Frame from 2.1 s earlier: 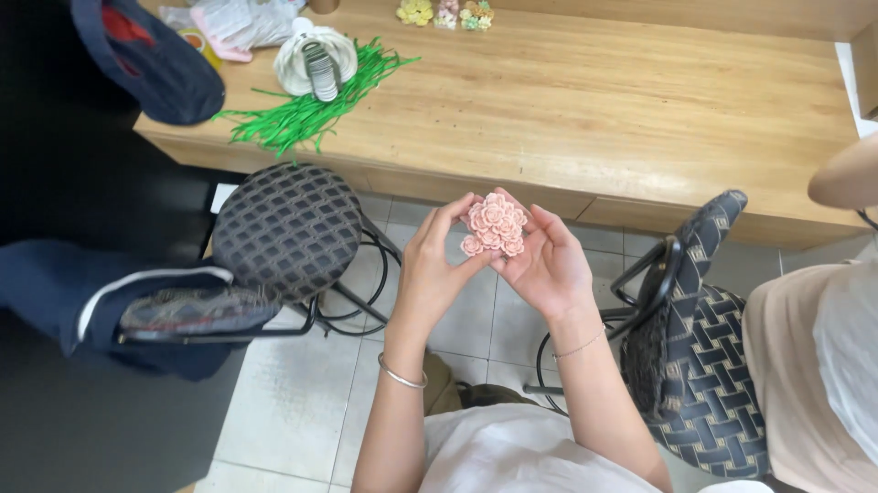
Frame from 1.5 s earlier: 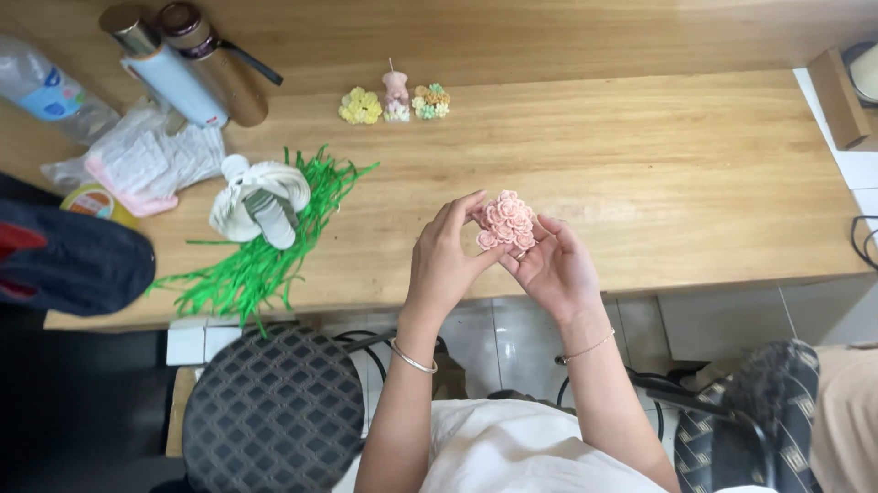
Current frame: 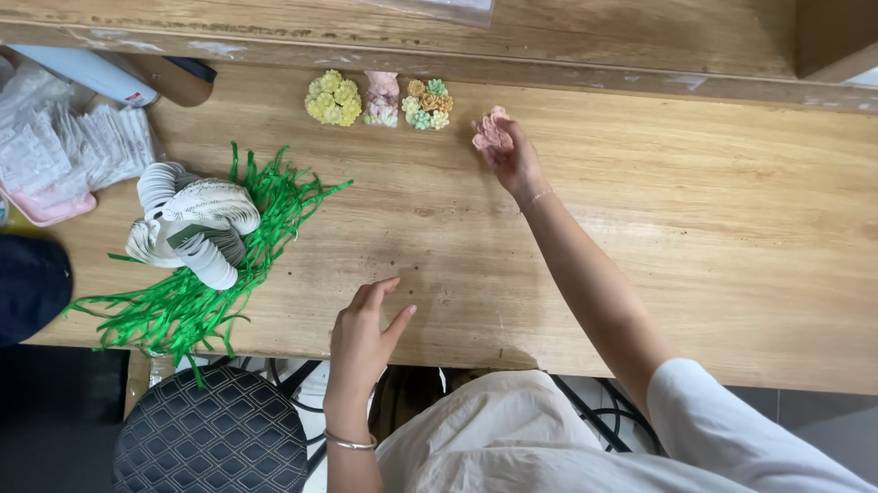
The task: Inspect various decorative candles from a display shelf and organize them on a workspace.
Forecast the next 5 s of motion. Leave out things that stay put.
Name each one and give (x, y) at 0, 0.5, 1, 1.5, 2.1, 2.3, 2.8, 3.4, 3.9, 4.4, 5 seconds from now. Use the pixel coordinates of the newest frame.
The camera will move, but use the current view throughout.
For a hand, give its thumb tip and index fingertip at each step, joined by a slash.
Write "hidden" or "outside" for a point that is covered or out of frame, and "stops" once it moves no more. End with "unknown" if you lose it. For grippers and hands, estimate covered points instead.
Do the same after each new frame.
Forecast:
pink flower cluster candle: (492, 131) (475, 105) (471, 104) (473, 100) (472, 100) (472, 99) (470, 104) (470, 104) (470, 104) hidden hidden
left hand: (412, 307)/(394, 281) (394, 317)/(380, 292) (391, 319)/(377, 294) (388, 324)/(373, 300) (372, 325)/(353, 300) (369, 322)/(349, 296) (367, 323)/(348, 298) (331, 378)/(308, 364) outside outside outside
right hand: (500, 120)/(491, 121) (479, 88)/(483, 96) (472, 93)/(493, 98) (474, 91)/(495, 94) (475, 95)/(499, 96) (477, 95)/(500, 96) (499, 122)/(511, 122) (370, 324)/(358, 320) outside outside outside

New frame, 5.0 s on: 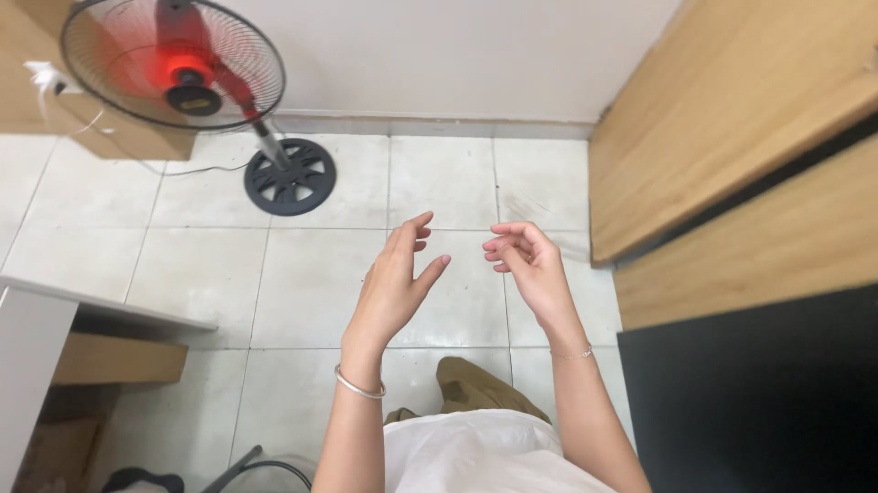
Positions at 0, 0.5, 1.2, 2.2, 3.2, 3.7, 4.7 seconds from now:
left hand: (448, 260)/(430, 215) (298, 202)/(254, 179) outside outside outside outside outside
right hand: (500, 242)/(492, 231) (343, 164)/(333, 162) (30, 78)/(20, 78) outside outside outside outside

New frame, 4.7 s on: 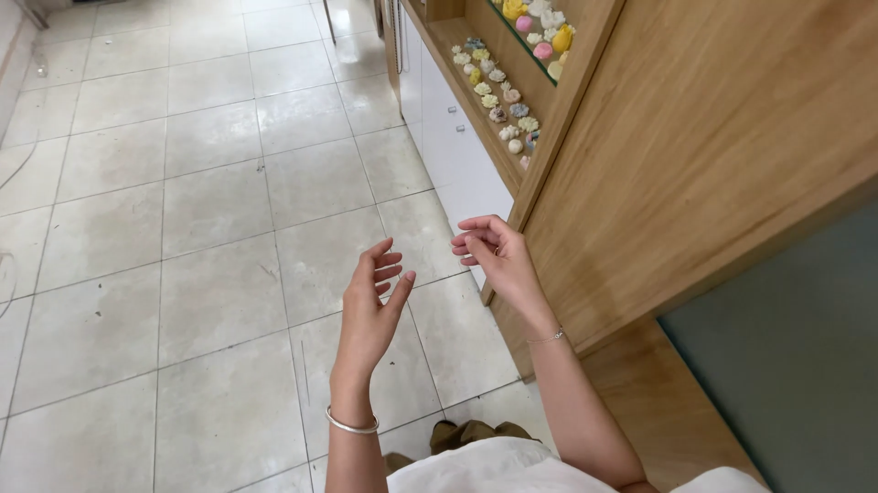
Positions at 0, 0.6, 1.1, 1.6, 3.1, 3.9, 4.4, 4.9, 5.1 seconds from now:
pink heart candle with white base: hidden hidden outside outside outside (389, 32) (357, 171) (438, 348) (512, 454)
left hand: (412, 273)/(390, 241) (389, 81)/(385, 63) outside outside outside (377, 20)/(403, 26) (340, 137)/(365, 166) (430, 320)/(446, 353) (510, 426)/(530, 468)
right hand: (469, 235)/(461, 229) (442, 92)/(438, 89) (426, 18)/(422, 18) outside outside (388, 89)/(422, 83) (346, 235)/(379, 242) (414, 411)/(451, 424) outside

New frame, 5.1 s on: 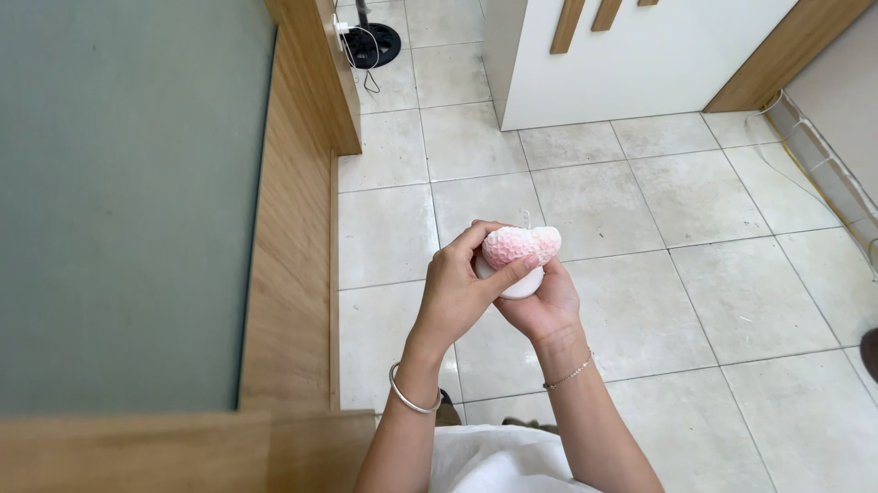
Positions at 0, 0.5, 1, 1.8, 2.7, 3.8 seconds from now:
pink heart candle with white base: (519, 255) (464, 109) outside outside outside outside
left hand: (531, 262)/(514, 236) (473, 105)/(461, 91) outside outside outside outside
right hand: (532, 243)/(502, 228) (484, 120)/(457, 111) outside outside outside outside

